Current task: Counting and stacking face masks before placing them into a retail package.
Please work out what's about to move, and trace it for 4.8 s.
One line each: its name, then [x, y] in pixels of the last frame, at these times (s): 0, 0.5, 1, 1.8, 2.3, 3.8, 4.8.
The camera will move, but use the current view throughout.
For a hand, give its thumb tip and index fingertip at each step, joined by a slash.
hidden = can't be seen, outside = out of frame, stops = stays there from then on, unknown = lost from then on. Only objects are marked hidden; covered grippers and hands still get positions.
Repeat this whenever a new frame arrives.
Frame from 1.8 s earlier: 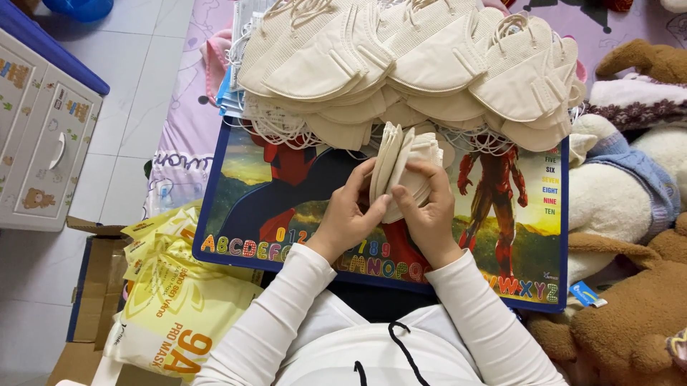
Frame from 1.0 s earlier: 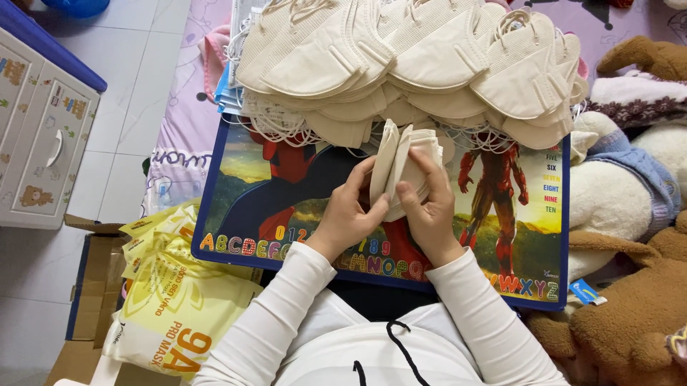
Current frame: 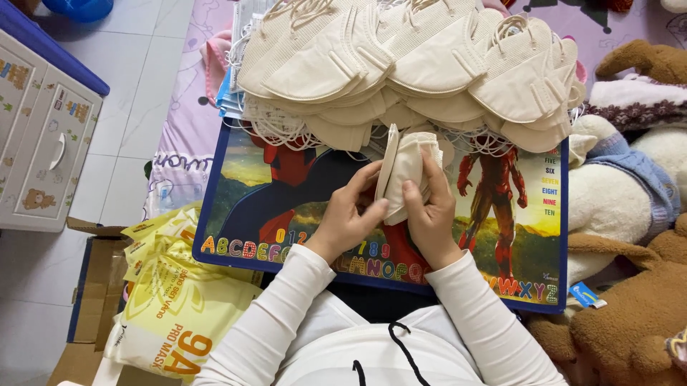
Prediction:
stack of beige folded masks: [408, 172] [408, 171] [405, 172] [414, 174] [395, 176] [330, 179] [348, 173]
yellow 9A mask pouch: [182, 320] [182, 320] [182, 320] [182, 320] [182, 320] [182, 320] [167, 321]
left hand: [390, 202]/[389, 158] [371, 188]/[385, 160] [373, 197]/[378, 159] [388, 189]/[385, 167] [382, 191]/[372, 174] [130, 255]/[105, 244] [110, 314]/[103, 322]
right hand: [400, 185]/[417, 148] [413, 185]/[415, 152] [408, 183]/[431, 144] [434, 185]/[480, 131] [413, 192]/[428, 169] [336, 197]/[342, 166] [356, 193]/[360, 163]

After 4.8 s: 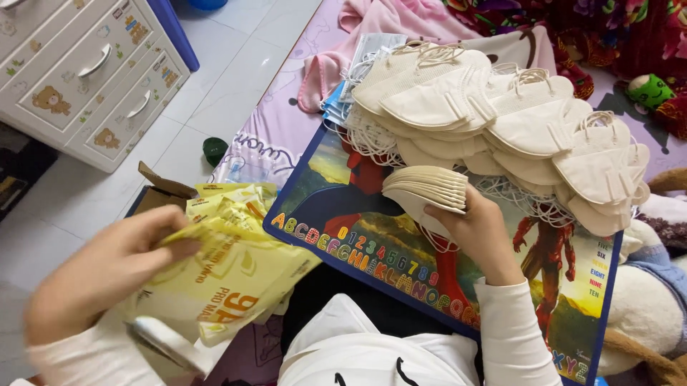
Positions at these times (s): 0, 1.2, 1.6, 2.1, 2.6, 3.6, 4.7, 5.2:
stack of beige folded masks: [425, 193] [524, 229] [561, 223] [521, 235] [538, 256] [486, 231] [472, 258] [473, 275]
yellow 9A mask pouch: [234, 277] [434, 220] [453, 210] [449, 188] [432, 214] [382, 216] [393, 211] [435, 174]
left hand: [193, 254]/[185, 259] [403, 182]/[397, 177] [412, 216]/[411, 196] [394, 212]/[399, 189] [371, 208]/[371, 207] [451, 238]/[433, 215] [444, 240]/[437, 243] [474, 244]/[468, 239]
right hand: [429, 213]/[438, 187] [528, 230]/[532, 226] [567, 223]/[566, 219] [531, 250]/[536, 218] [524, 259]/[542, 240] [482, 233]/[490, 218] [477, 247]/[469, 240] [474, 246]/[460, 232]

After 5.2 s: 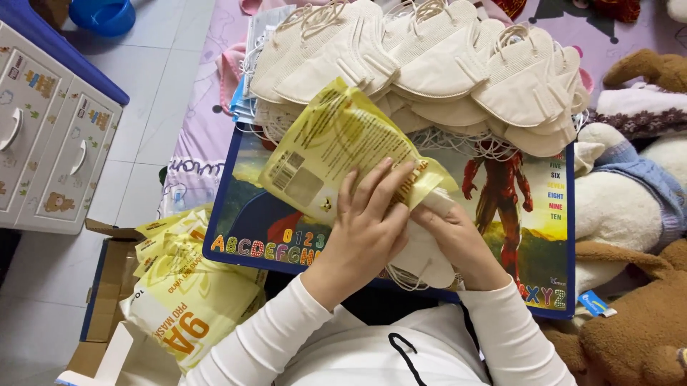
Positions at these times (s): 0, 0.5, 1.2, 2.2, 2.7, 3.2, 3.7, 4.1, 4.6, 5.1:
stack of beige folded masks: [427, 241] [438, 248] [405, 231] hidden hidden hidden hidden hidden hidden hidden
yellow 9A mask pouch: [349, 155] [369, 172] [350, 147] [362, 164] [413, 210] [392, 194] [396, 204] [395, 215] [395, 219] [387, 218]
left hand: [405, 217]/[398, 213] [431, 230]/[428, 225] [344, 197]/[342, 178] [409, 226]/[396, 204] [381, 213]/[361, 153] [388, 152]/[376, 165] [387, 155]/[382, 174] [391, 164]/[390, 185] [389, 172]/[397, 171] [377, 164]/[382, 169]
right hand: [420, 213]/[407, 201] [430, 199]/[426, 196] [415, 201]/[413, 187] [413, 202]/[412, 197] [463, 199]/[454, 187] [426, 219]/[419, 176] [441, 184]/[443, 191] [441, 195]/[448, 194] [436, 197]/[436, 195] [432, 188]/[431, 186]

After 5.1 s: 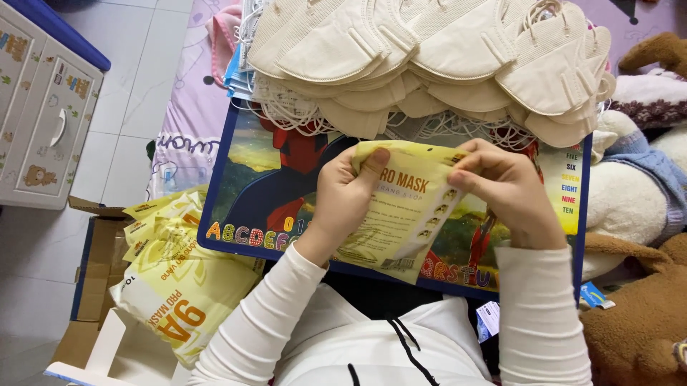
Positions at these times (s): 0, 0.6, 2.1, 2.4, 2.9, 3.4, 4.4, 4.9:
left hand: [388, 152]/[393, 156] [384, 163]/[376, 161] [382, 163]/[375, 164] [383, 165]/[375, 165] [385, 164]/[377, 162] [389, 167]/[384, 165] [381, 158]/[375, 163] [373, 154]/[372, 156]
right hand: [445, 178]/[443, 176] [428, 167]/[442, 139] [436, 168]/[438, 167] [433, 172]/[436, 169] [421, 169]/[426, 165] [414, 153]/[409, 139] [398, 166]/[396, 162] [394, 162]/[393, 158]

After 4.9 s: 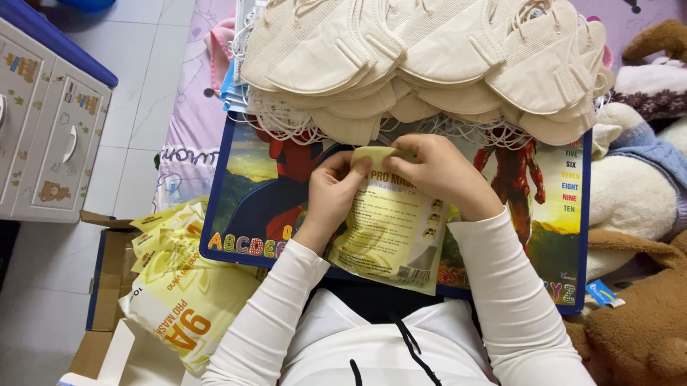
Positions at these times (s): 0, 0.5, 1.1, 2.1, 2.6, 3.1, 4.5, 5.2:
yellow 9A mask pouch: [391, 220] [393, 220] [394, 221] [398, 226] [402, 225] [402, 226] [405, 224] [412, 225]
left hand: [370, 160]/[369, 162] [374, 160]/[373, 163] [370, 160]/[369, 161] [373, 162]/[371, 169] [374, 162]/[373, 169] [372, 161]/[372, 170] [373, 163]/[375, 173] [379, 165]/[377, 176]
right hand: [391, 168]/[390, 163] [385, 167]/[386, 164] [388, 170]/[386, 166] [403, 171]/[408, 173] [431, 176]/[446, 178] [462, 182]/[471, 183] [391, 168]/[407, 173] [451, 174]/[465, 177]

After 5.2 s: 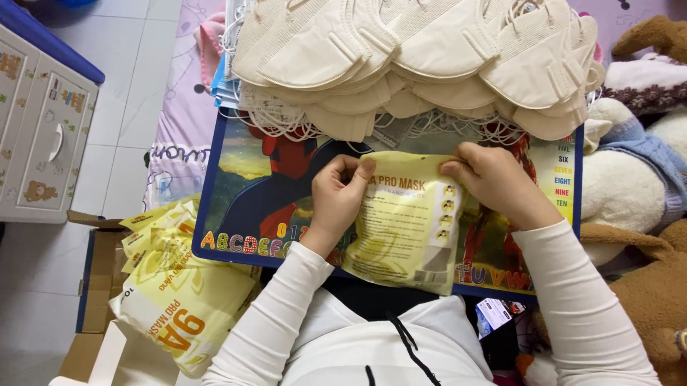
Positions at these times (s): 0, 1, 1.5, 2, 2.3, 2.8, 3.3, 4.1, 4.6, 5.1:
yellow 9A mask pouch: [406, 221] [405, 221] [424, 222] [420, 228] [492, 222] [447, 174] [652, 178] [638, 205] stops
stack of beige folded masks: [324, 43] [324, 43] [324, 43] [324, 43] [324, 43] [324, 43] [324, 43] [324, 43] [328, 37] [311, 72]
left hand: [371, 162]/[370, 172] [359, 161]/[367, 175] [373, 200]/[381, 201] [438, 243]/[430, 233] [451, 214]/[456, 176] [401, 218]/[403, 202] [355, 200]/[358, 207] [347, 184]/[343, 187] [346, 77]/[320, 22] [251, 84]/[263, 114]
right hand: [443, 169]/[457, 172] [438, 178]/[446, 176] [451, 161]/[453, 168] [440, 308]/[431, 232] [518, 224]/[520, 213] [468, 214]/[467, 193] [637, 215]/[661, 209] [584, 107]/[605, 89] [398, 155]/[395, 146] [428, 144]/[425, 133]

